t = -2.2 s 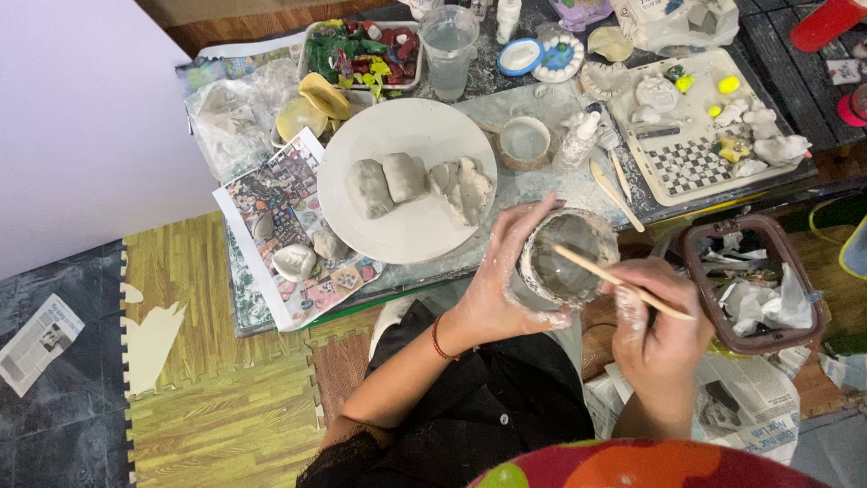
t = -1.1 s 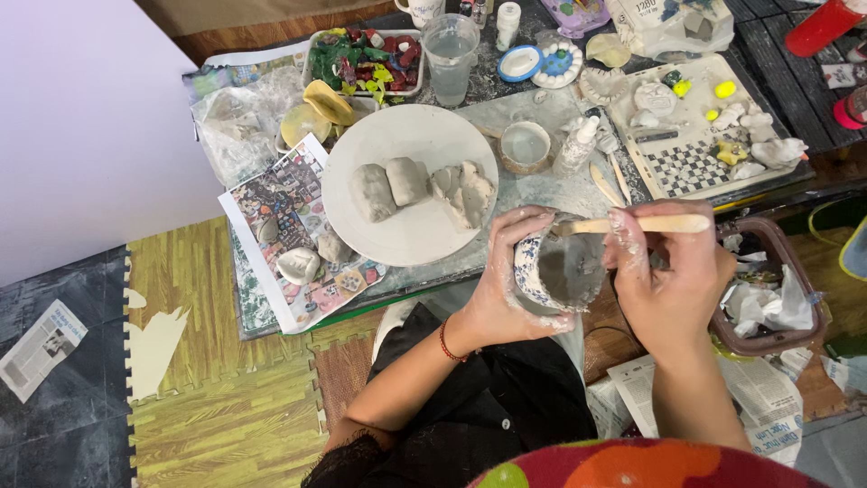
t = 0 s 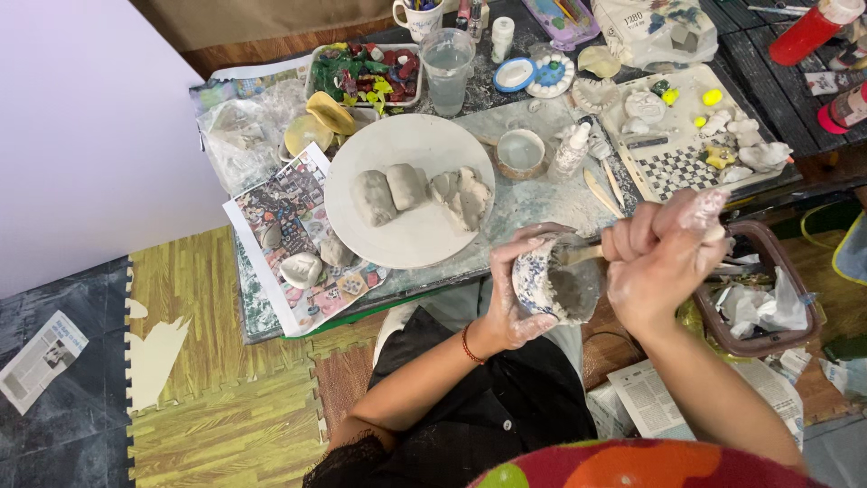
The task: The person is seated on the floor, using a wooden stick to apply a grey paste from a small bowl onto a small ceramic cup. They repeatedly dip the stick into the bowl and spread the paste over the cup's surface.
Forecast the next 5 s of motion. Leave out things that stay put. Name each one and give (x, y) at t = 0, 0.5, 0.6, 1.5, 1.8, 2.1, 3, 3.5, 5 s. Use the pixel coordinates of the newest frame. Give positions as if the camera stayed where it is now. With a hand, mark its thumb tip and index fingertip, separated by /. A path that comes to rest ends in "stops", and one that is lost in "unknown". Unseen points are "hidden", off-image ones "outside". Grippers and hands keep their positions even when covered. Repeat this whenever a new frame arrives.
blue-and-white ceramic cup: (555, 278) (554, 274) (552, 277) (546, 309) (532, 257) (535, 266) (541, 323) (570, 333) (536, 203)
wooden sculpting stick: (593, 252) (607, 208) (605, 209) (580, 255) (589, 210) (577, 209) (541, 279) (571, 293) (545, 199)
left hand: (556, 320)/(536, 244) (521, 285)/(546, 224) (516, 281)/(549, 228) (518, 252)/(573, 282) (509, 272)/(523, 213) (498, 245)/(526, 217) (528, 273)/(553, 267) (546, 249)/(578, 275) (527, 264)/(502, 207)
right hand: (698, 204)/(672, 227) (629, 177)/(606, 217) (610, 188)/(596, 221) (569, 257)/(569, 272) (584, 195)/(583, 230) (582, 184)/(575, 219) (502, 279)/(522, 301) (556, 290)/(540, 301) (554, 217)/(548, 203)

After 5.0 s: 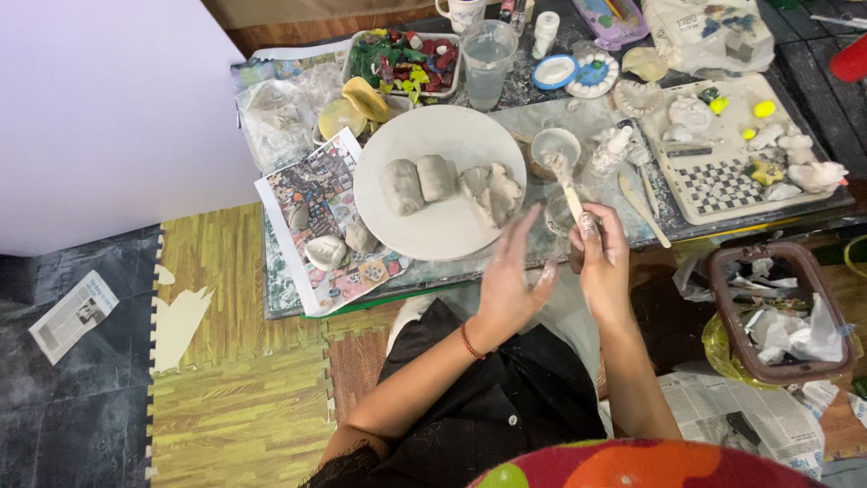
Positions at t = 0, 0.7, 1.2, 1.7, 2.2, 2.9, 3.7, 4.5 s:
blue-and-white ceramic cup: (564, 214) (564, 214) (564, 214) (564, 214) (564, 214) (564, 214) (548, 240) (495, 231)
wooden sculpting stick: (576, 206) (543, 225) (541, 229) (540, 225) (559, 223) (627, 213) (622, 252) (557, 214)
left hand: (551, 272)/(530, 211) (534, 205)/(489, 141) (529, 205)/(486, 139) (522, 199)/(489, 141) (485, 194)/(489, 173) (533, 233)/(536, 212) (497, 214)/(542, 207) (459, 223)/(482, 193)
right hand: (584, 225)/(578, 211) (551, 240)/(546, 225) (551, 244)/(544, 231) (552, 245)/(542, 231) (569, 247)/(558, 237) (577, 230)/(609, 221) (524, 280)/(602, 225) (474, 257)/(527, 226)

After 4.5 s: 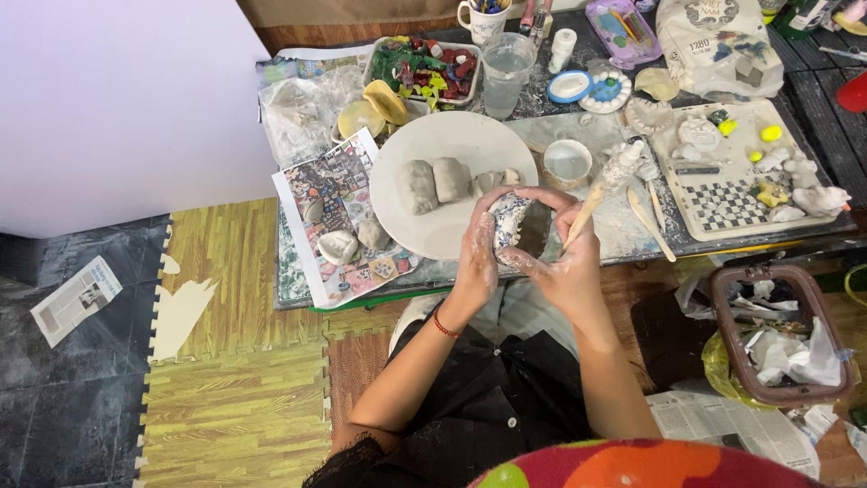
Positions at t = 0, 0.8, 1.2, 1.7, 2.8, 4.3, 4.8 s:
blue-and-white ceramic cup: (522, 228) (514, 223) (458, 201) (470, 205) (482, 219) (498, 246) (496, 243)
wooden sculpting stick: (585, 214) (604, 173) (550, 156) (552, 158) (577, 217) (522, 291) (545, 250)
left hand: (487, 218)/(509, 192) (472, 206)/(507, 188) (412, 199)/(445, 167) (423, 189)/(460, 171) (451, 220)/(467, 180) (494, 235)/(505, 209) (487, 229)/(505, 207)
right hand: (500, 252)/(555, 224) (544, 185)/(572, 198) (524, 187)/(540, 180) (522, 191)/(533, 182) (583, 234)/(586, 221) (533, 306)/(516, 283) (565, 269)/(548, 247)

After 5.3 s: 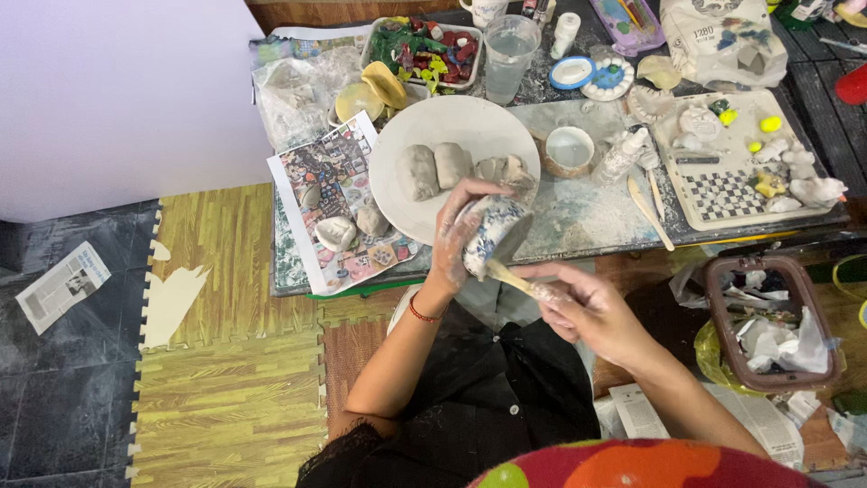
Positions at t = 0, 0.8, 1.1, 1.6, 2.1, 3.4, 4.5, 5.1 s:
blue-and-white ceramic cup: (496, 233) (482, 222) (473, 221) (483, 212) (487, 216) (474, 205) (477, 211) (454, 204)
wooden sculpting stick: (522, 283) (520, 271) (501, 273) (570, 247) (545, 260) (522, 274) (551, 226) (548, 182)
left hand: (476, 216)/(502, 194) (435, 194)/(474, 180) (425, 212)/(456, 185) (429, 193)/(486, 176) (443, 196)/(468, 179) (448, 200)/(458, 168) (444, 202)/(461, 177) (423, 197)/(438, 172)
right hand: (537, 299)/(511, 273) (534, 293)/(527, 270) (511, 302)/(511, 276) (579, 270)/(578, 238) (561, 285)/(555, 259) (532, 295)/(530, 268) (561, 244)/(548, 222) (540, 183)/(547, 178)

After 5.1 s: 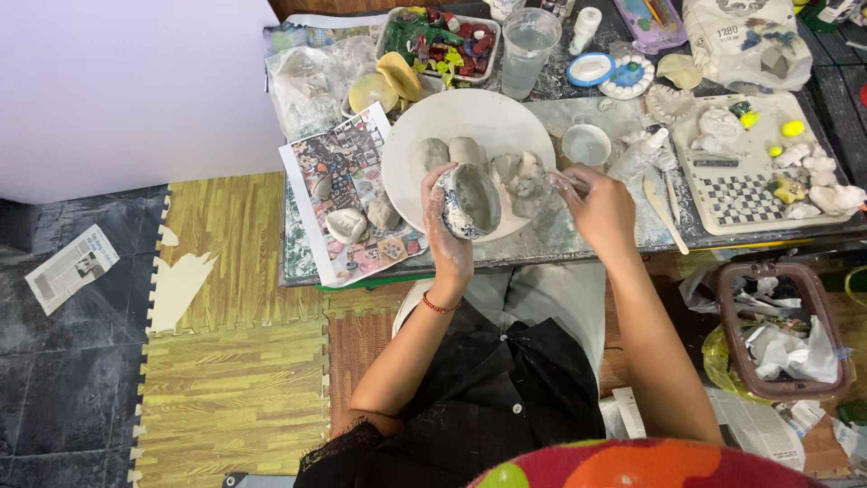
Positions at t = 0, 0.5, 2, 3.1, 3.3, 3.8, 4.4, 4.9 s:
blue-and-white ceramic cup: (466, 201) (475, 196) (484, 203) (485, 204) (486, 202) (484, 204) (479, 224) (500, 246)
wooden sculpting stick: (562, 180) (569, 173) (567, 175) (548, 152) (552, 158) (553, 164) (622, 159) (618, 239)
left hand: (436, 192)/(451, 167) (449, 186)/(465, 168) (510, 230)/(468, 176) (511, 230)/(466, 174) (511, 231)/(467, 174) (510, 230)/(467, 174) (431, 228)/(489, 187) (452, 237)/(504, 198)
right hand: (554, 181)/(562, 176) (566, 182)/(567, 169) (560, 174)/(573, 196) (530, 169)/(532, 154) (537, 169)/(536, 154) (555, 177)/(542, 159) (620, 173)/(623, 168) (621, 247)/(631, 242)

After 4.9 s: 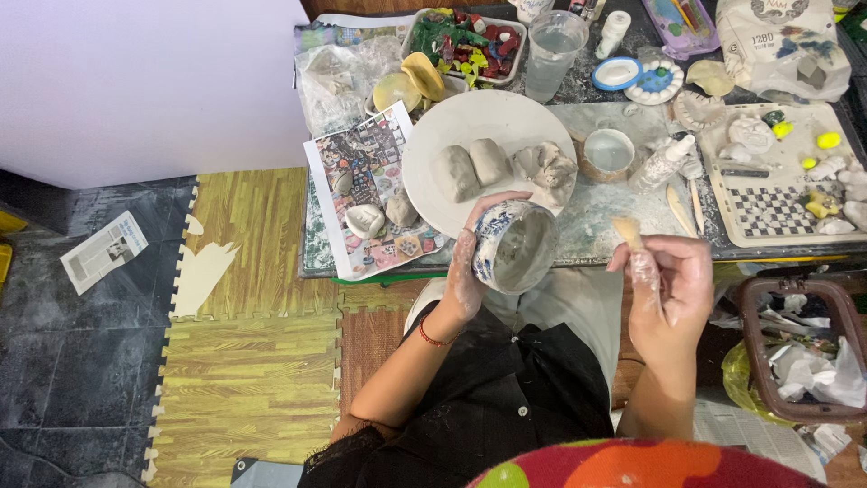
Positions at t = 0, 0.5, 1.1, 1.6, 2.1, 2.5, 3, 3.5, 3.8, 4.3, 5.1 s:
blue-and-white ceramic cup: (513, 245) (514, 246) (494, 231) (487, 226) stops
wooden sculpting stick: (634, 243) (614, 253) (587, 178) (587, 166) (587, 171) (588, 143) (557, 150) (563, 142) (560, 141) (565, 132) (583, 148)
left hand: (465, 234)/(519, 197) (471, 228)/(518, 201) (451, 217)/(490, 191) (443, 213)/(473, 188) stops
right hand: (637, 251)/(647, 246) (625, 257)/(617, 249) (598, 195)/(589, 173) (578, 173)/(588, 161) (571, 175)/(592, 171) (563, 163)/(578, 143) (546, 164)/(550, 155) (551, 159)/(552, 145) (558, 154)/(556, 138) (571, 147)/(559, 117) (565, 152)/(592, 157)

